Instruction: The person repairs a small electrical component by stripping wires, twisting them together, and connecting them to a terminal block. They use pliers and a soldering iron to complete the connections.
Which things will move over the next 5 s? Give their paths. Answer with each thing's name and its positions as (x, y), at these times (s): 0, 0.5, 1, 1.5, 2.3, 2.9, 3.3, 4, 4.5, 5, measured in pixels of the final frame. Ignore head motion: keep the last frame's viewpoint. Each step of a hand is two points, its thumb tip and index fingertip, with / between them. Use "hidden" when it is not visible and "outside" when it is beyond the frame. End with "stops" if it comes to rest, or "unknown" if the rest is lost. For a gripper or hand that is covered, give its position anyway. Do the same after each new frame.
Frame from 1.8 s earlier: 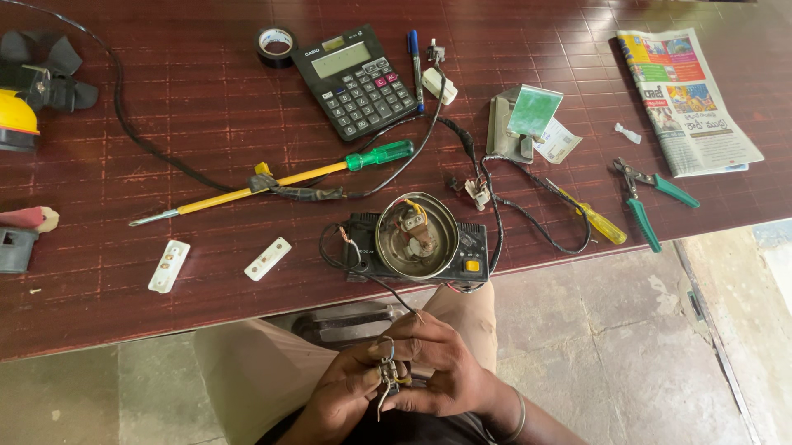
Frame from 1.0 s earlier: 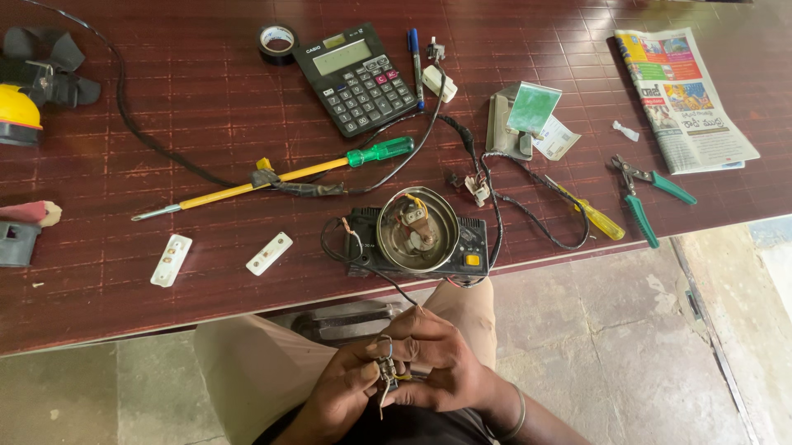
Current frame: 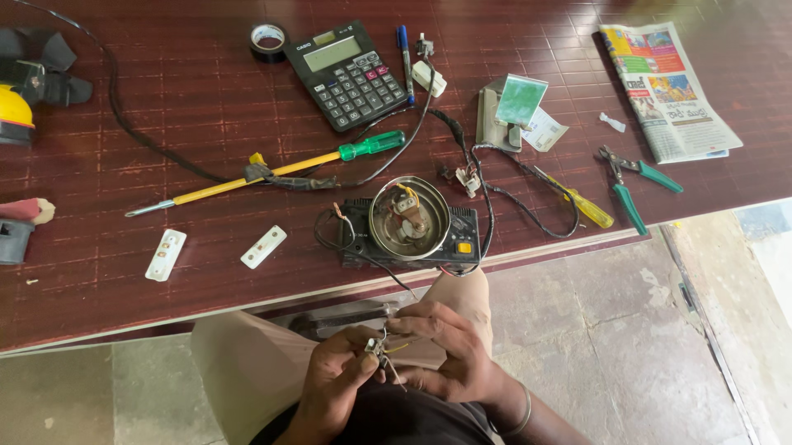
small switch component with yellow and white leads: (376, 350) (374, 351) (347, 367) (338, 387) (346, 390) (343, 393) stops
green-handled wire stripper pliers: (626, 176) (626, 176) (614, 174) (552, 230) (397, 369) (389, 373) (387, 374) (383, 380) stops
left hand: (370, 360)/(382, 345) (378, 357)/(372, 338) (355, 378)/(343, 355) (354, 401)/(324, 379) (354, 404)/(340, 374) (352, 404)/(335, 383) (351, 408)/(336, 380) (348, 408)/(334, 387) stops
right hand: (398, 382)/(396, 322) (405, 370)/(403, 357) (613, 205)/(645, 155) unknown

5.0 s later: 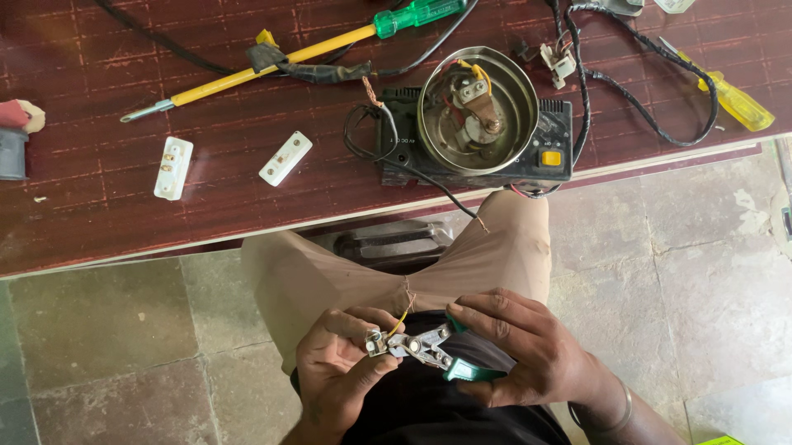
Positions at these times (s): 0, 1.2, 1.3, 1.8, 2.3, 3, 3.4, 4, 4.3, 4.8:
small switch component with yellow and white leads: (382, 344) (297, 316) (292, 310) (312, 246) (322, 276) (297, 251) (310, 252) (294, 261) (332, 275) hidden
green-handled wire stripper pliers: (438, 350) (618, 267) (713, 189) (787, 70) outside stops
thin black wire with stripped ends: (405, 168) (405, 168) (405, 168) (405, 168) (405, 168) (394, 202) (342, 150) (380, 186) (405, 194) (366, 181)
left hand: (391, 356)/(374, 331) (304, 328)/(295, 296) (293, 324)/(287, 291) (311, 266)/(307, 222) (310, 296)/(321, 252) (298, 262)/(310, 224) (310, 212)/(317, 171) (282, 209)/(311, 193) (323, 227)/(345, 217) (326, 155)/(312, 141)
right hand: (460, 393)/(456, 304) (592, 293)/(640, 222) (657, 239)/(743, 175) (765, 117)/outside (553, 226)/(572, 203) (449, 180)/(440, 139) (348, 211)/(335, 172) (458, 224)/(414, 213) (506, 270)/(478, 258) (433, 267)/(446, 239)

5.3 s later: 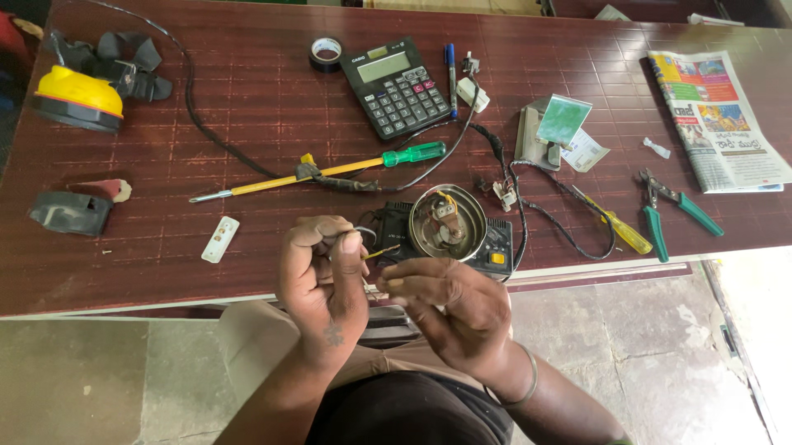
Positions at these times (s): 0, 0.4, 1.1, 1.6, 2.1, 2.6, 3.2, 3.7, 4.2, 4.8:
small switch component with yellow and white leads: hidden hidden hidden (344, 283) (354, 290) (363, 287) (369, 285) (346, 305) (318, 310) (341, 320)
thin black wire with stripped ends: (379, 247) (377, 247) (378, 246) (370, 236) (370, 242) (375, 242) (374, 242) (367, 259) (369, 264) (374, 268)
left hand: (354, 237)/(343, 234) (350, 241)/(342, 234) (350, 243)/(340, 235) (321, 232)/(331, 227) (334, 252)/(341, 240) (350, 255)/(349, 243) (356, 255)/(354, 243) (331, 271)/(336, 254) (305, 300)/(320, 278) (337, 330)/(340, 306)
right hand: (394, 295)/(399, 283) (380, 303)/(385, 288) (381, 305)/(378, 289) (365, 307)/(375, 287) (356, 308)/(378, 283) (391, 317)/(388, 307) (379, 331)/(383, 316) (403, 304)/(416, 292) (381, 307)/(379, 290) (378, 324)/(389, 305)

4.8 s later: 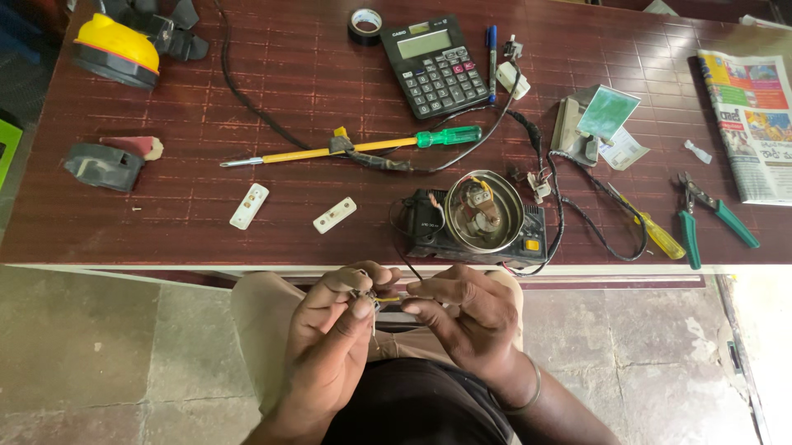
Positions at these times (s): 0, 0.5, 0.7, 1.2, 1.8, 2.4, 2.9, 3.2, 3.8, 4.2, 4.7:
small switch component with yellow and white leads: (369, 299) (387, 296) (391, 292) (414, 281) (432, 257) (430, 260) (431, 263) (429, 262) (419, 271) stops
thin black wire with stripped ends: (400, 251) (405, 244) (406, 241) (434, 259) (393, 219) stops
left hand: (364, 309)/(368, 285) (379, 308)/(379, 291) (383, 301)/(380, 283) (449, 227)/(464, 215) (408, 284)/(406, 276) (414, 281)/(405, 277) (418, 281)/(406, 278) (416, 281)/(405, 280) (412, 284)/(403, 279) (410, 285)/(399, 284) (408, 283)/(396, 285)
right hand: (405, 306)/(418, 288) (418, 305)/(434, 291) (424, 303)/(438, 294) (457, 287)/(461, 284) (469, 281)/(479, 275) (461, 286)/(477, 281) (457, 291)/(470, 282) (465, 289)/(475, 282) (460, 300)/(464, 284) (455, 296)/(462, 286) (450, 294)/(458, 286)

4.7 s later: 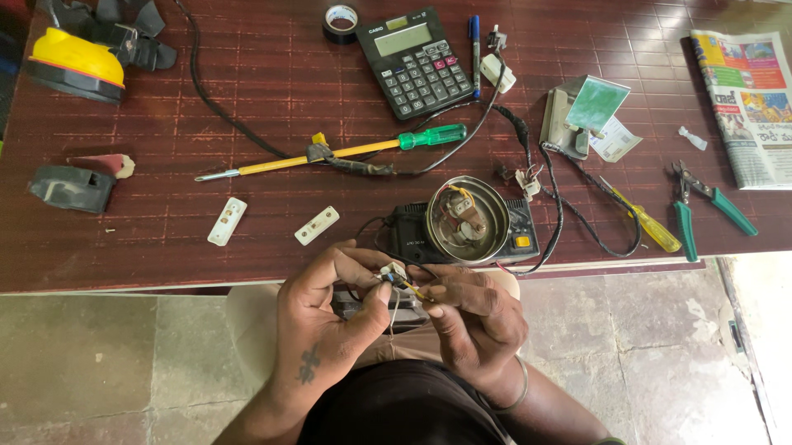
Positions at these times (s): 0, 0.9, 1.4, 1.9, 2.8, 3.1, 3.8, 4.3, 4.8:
small switch component with yellow and white leads: (395, 276) (395, 280) (403, 266) (403, 269) (408, 262) (409, 268) (407, 268) stops
left hand: (389, 293)/(376, 296) (388, 299)/(382, 296) (406, 299)/(377, 251) (410, 285)/(383, 248) (378, 285)/(376, 284) (389, 284)/(385, 291) (388, 296)/(383, 294) (395, 294)/(385, 295) (391, 294)/(383, 285)
right hand: (432, 302)/(440, 293) (441, 294)/(448, 286) (453, 285)/(457, 273) (449, 286)/(455, 276) (445, 287)/(455, 279) (432, 296)/(445, 289) (440, 292)/(452, 286) (429, 299)/(442, 289) (427, 303)/(437, 293)

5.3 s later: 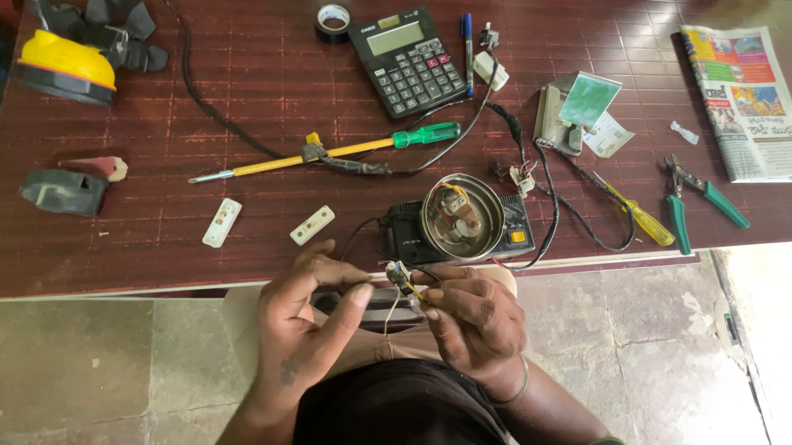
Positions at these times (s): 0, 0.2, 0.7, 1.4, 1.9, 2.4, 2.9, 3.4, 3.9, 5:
small switch component with yellow and white leads: (398, 274) (396, 276) (393, 275) (391, 278) (390, 270) (390, 281) (389, 277) (387, 277) (388, 283) (382, 283)
left hand: (369, 290)/(365, 285) (384, 293)/(372, 289) (387, 291)/(371, 288) (390, 290)/(385, 256) (379, 292)/(377, 255) (405, 304)/(373, 259) (341, 283)/(363, 244) (374, 295)/(364, 253) (381, 295)/(370, 252) (377, 294)/(380, 271)
right hand: (425, 299)/(437, 290) (419, 300)/(431, 290) (411, 310)/(423, 299) (406, 316)/(417, 303) (429, 292)/(435, 284) (429, 295)/(432, 288) (425, 298)/(433, 287) (410, 306)/(424, 293) (404, 311)/(419, 301) (402, 317)/(412, 306)

